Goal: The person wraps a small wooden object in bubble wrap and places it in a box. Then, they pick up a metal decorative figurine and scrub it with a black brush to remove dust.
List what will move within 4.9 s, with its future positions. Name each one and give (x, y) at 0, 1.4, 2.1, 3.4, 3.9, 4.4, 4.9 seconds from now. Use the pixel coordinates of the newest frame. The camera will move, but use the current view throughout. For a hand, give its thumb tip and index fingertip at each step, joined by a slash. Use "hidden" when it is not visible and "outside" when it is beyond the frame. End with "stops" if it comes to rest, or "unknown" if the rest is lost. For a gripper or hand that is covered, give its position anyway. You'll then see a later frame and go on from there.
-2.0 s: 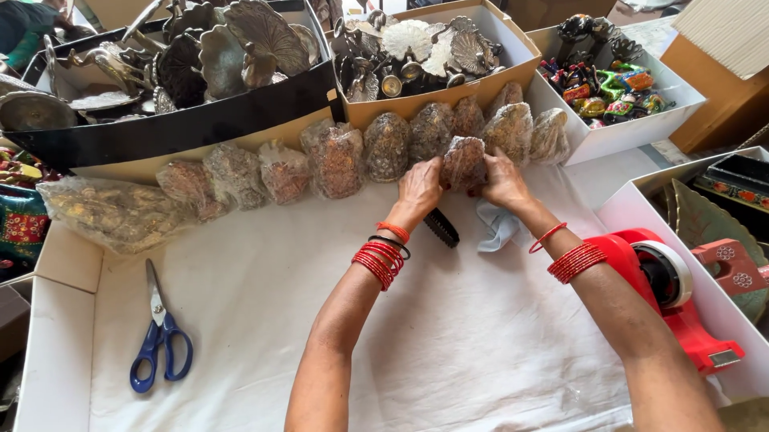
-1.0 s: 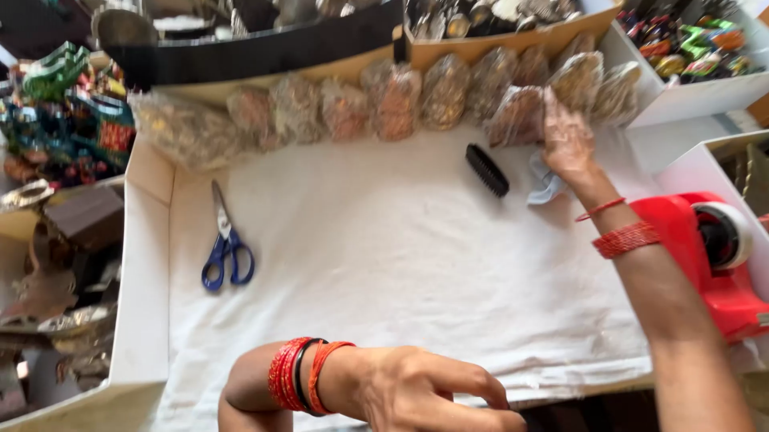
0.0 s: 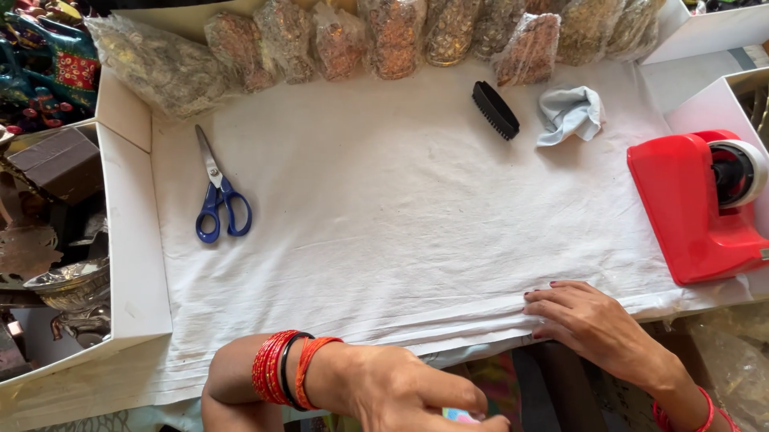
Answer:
left hand: (469, 407)/(482, 416) (489, 345)/(485, 337) (492, 345)/(487, 337) (492, 349)/(488, 335) (492, 351)/(489, 336) (415, 151)/(470, 148) (394, 124)/(414, 80)
right hand: (538, 337)/(526, 309) (601, 331)/(589, 310) (616, 288)/(614, 267) (693, 319)/(672, 289) outside/(765, 319) (438, 208)/(431, 180) (431, 193)/(425, 156)

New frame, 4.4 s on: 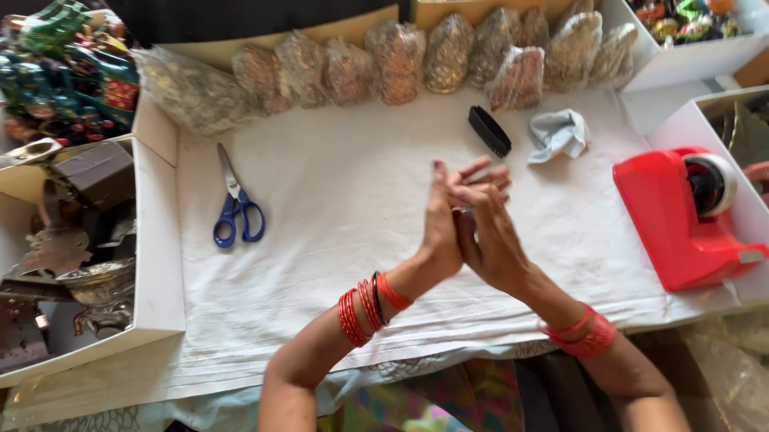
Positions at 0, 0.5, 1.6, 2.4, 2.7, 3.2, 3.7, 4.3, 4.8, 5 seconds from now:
metal figurine with round base: (100, 294) (100, 294) (100, 294) (100, 294) (100, 294) (100, 294) (100, 294) (100, 294) (105, 283) (95, 276)
left hand: (440, 165)/(491, 166) (423, 138)/(442, 102) (378, 121)/(370, 89) (370, 142)/(389, 121) (297, 250)/(309, 239) outside/(17, 393) outside (81, 285)/(39, 248) (77, 270)/(76, 259) (53, 270)/(72, 253)
right hand: (460, 218)/(455, 190) (455, 202)/(449, 170) (408, 136)/(396, 96) (363, 132)/(350, 83) (379, 138)/(373, 97) (390, 173)/(378, 153) (391, 174)/(378, 157) stops

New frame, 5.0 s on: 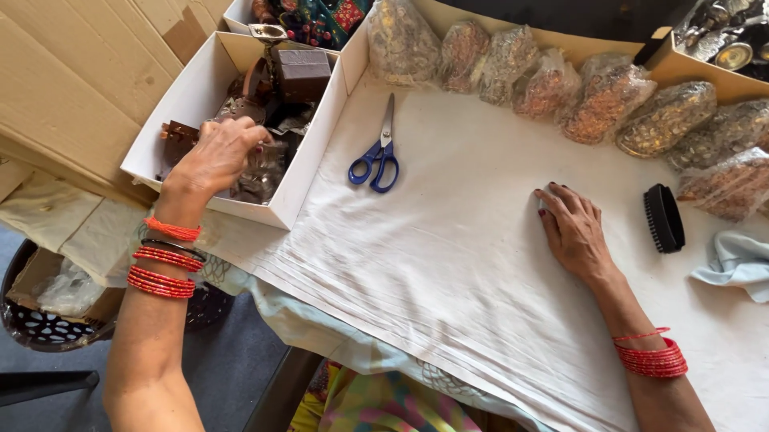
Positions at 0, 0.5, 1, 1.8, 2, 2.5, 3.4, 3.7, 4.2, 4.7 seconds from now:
metal figurine with round base: (260, 166) (252, 113) (495, 198) (590, 235) (598, 236) (588, 224) (587, 222) (574, 220) stops
black brush: (663, 218) (663, 218) (663, 218) (674, 213) (670, 219) (588, 234) (566, 262) (571, 216) (567, 212) (576, 216)
left hand: (246, 147)/(263, 141) (219, 85)/(223, 74) (476, 149)/(479, 113) (569, 210)/(570, 199) (573, 214)/(572, 199) (566, 263)/(572, 184) (565, 260)/(564, 185) (566, 250)/(565, 187) (565, 253)/(565, 189) (564, 259)/(563, 188)
right hand: (545, 215)/(541, 192) (545, 212)/(540, 191) (555, 239)/(557, 206) (674, 237)/(697, 213) (686, 235)/(700, 214) (615, 256)/(638, 222) (574, 273)/(592, 237) (583, 233)/(601, 196) (582, 231)/(600, 194) (593, 238)/(609, 199)

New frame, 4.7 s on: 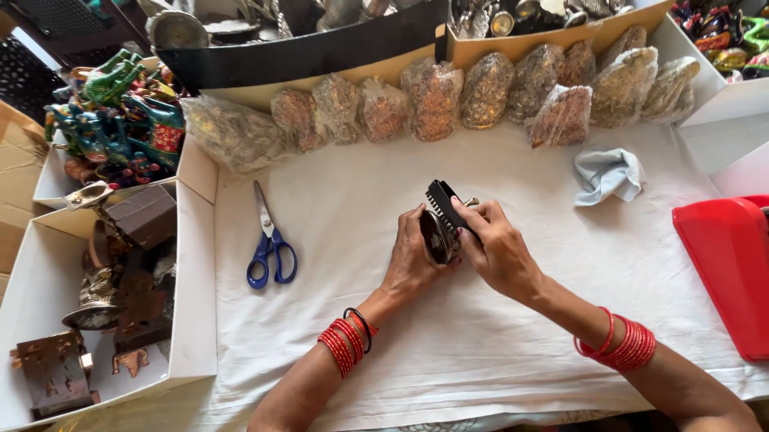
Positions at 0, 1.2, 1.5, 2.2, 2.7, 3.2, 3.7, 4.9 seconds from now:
black brush: (451, 212) (469, 252) (456, 209) (470, 236) (477, 226) (472, 211) (473, 204) (483, 211)
left hand: (459, 260)/(423, 202) (461, 270)/(421, 202) (464, 276)/(421, 205) (463, 276)/(423, 204) (468, 281)/(425, 211) (467, 277)/(423, 208) (470, 278)/(422, 210) (463, 269)/(419, 210)
right hand: (465, 237)/(456, 201) (474, 277)/(467, 239) (467, 226)/(459, 194) (478, 260)/(471, 227) (488, 253)/(480, 222) (483, 242)/(473, 212) (481, 230)/(475, 199) (491, 242)/(483, 213)

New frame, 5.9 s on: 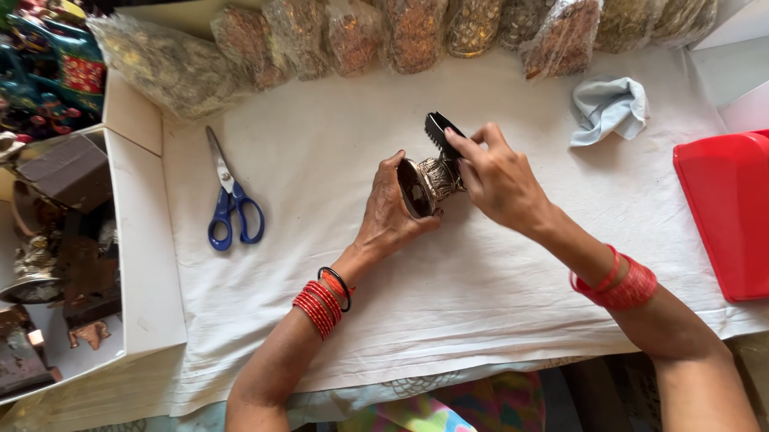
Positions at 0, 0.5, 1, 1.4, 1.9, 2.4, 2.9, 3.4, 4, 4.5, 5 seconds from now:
black brush: (448, 142) (455, 164) (480, 192) (447, 151) (454, 142) (471, 156) (486, 183) (496, 193) (504, 167) (486, 183) (479, 172)
left hand: (439, 222)/(402, 151) (438, 222)/(401, 151) (438, 223)/(401, 152) (440, 219)/(402, 149) (438, 219)/(402, 150) (439, 221)/(402, 152) (440, 223)/(408, 153) (441, 222)/(409, 153) (443, 220)/(409, 152) (445, 219)/(407, 150) (424, 187)/(416, 181)
right hand: (466, 168)/(454, 135) (468, 194)/(458, 160) (492, 221)/(473, 185) (462, 180)/(448, 146) (470, 172)/(460, 136) (478, 188)/(469, 154) (495, 210)/(483, 177) (504, 216)/(491, 185) (511, 196)/(508, 160) (494, 212)/(489, 173) (487, 206)/(484, 167)

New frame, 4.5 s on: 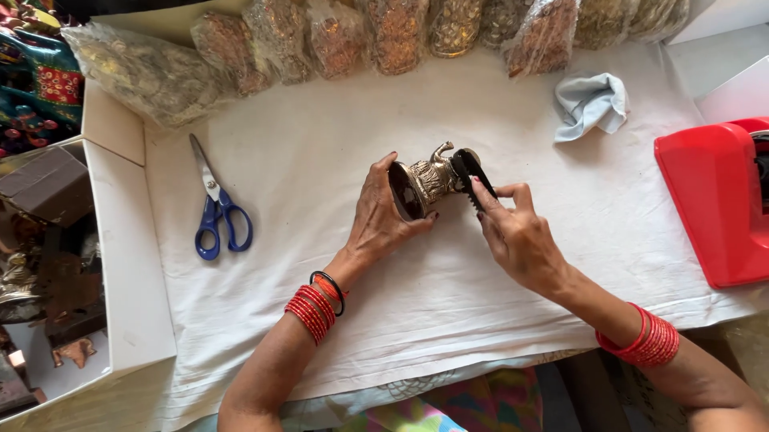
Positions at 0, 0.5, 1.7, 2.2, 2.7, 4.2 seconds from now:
black brush: (473, 182) (466, 172) (473, 184) (467, 150) (493, 150) (452, 179)
left hand: (436, 220)/(395, 153) (413, 188)/(404, 183) (420, 200)/(415, 193) (430, 197)/(418, 185) (430, 179)/(437, 163) (412, 185)/(402, 182)
right hand: (482, 210)/(476, 172) (475, 205)/(471, 167) (488, 214)/(477, 176) (480, 166)/(472, 138) (512, 165)/(505, 134) (468, 209)/(455, 179)

